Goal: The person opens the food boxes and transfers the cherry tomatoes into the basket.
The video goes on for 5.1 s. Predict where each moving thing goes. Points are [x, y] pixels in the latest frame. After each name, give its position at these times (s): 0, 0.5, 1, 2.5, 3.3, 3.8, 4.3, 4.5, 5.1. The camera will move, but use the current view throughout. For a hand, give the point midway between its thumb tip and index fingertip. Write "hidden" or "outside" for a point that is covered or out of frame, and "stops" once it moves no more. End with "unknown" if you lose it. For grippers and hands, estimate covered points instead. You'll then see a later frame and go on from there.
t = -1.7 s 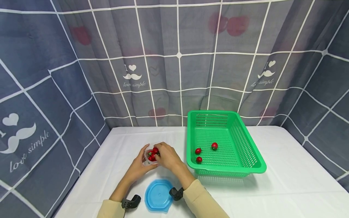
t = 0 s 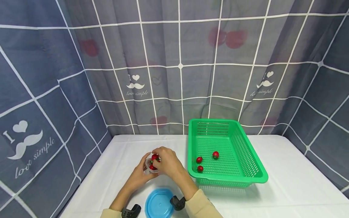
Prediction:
red cherry tomato: [155, 157] [161, 148] [172, 141] [203, 137] [206, 142] [206, 171] stops
right hand: [151, 159] [158, 148] [170, 142] [202, 137] [206, 140] [201, 139] [187, 140] [181, 142] [166, 148]

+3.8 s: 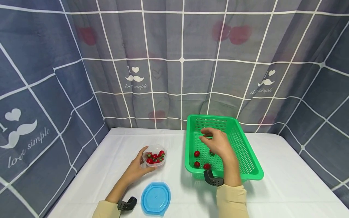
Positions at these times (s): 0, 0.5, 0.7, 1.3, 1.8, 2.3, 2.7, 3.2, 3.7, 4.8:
red cherry tomato: hidden hidden hidden hidden hidden hidden hidden [149, 160] [149, 160] [153, 152]
right hand: [200, 135] [186, 136] [180, 138] [164, 143] [154, 151] [150, 157] [149, 161] [149, 165] [147, 165] [148, 154]

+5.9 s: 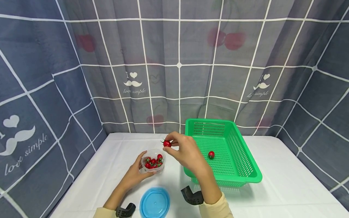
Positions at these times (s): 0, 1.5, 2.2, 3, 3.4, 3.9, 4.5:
red cherry tomato: [167, 144] [197, 137] [214, 166] stops
right hand: [163, 147] [195, 137] [199, 139] [183, 143] [172, 148] [157, 158] [153, 166]

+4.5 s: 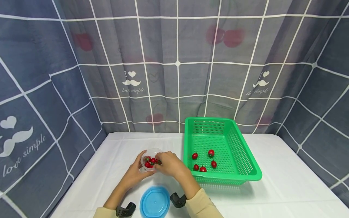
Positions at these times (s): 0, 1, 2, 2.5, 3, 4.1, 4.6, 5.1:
red cherry tomato: hidden [150, 164] [150, 164] [149, 163] [153, 156] [168, 144] [177, 140] [186, 137]
right hand: [153, 165] [151, 171] [143, 168] [144, 166] [147, 157] [163, 146] [173, 142] [183, 139]

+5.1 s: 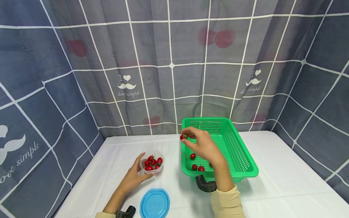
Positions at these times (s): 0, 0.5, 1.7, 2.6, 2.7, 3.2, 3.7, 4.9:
red cherry tomato: [183, 137] [192, 137] [206, 161] stops
right hand: [180, 139] [189, 137] [177, 142] [152, 158] [151, 160] [150, 168] [151, 171] [143, 174]

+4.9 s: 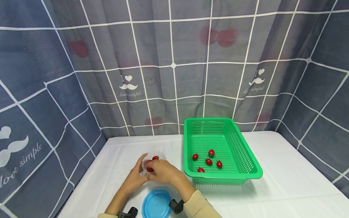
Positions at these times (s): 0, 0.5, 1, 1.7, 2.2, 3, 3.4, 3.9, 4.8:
red cherry tomato: [150, 170] [150, 170] [150, 170] [150, 170] [149, 168] [150, 162] [152, 158] [158, 152] [175, 145]
right hand: [145, 175] [145, 176] [145, 175] [144, 174] [145, 171] [146, 164] [149, 160] [153, 155] [171, 147]

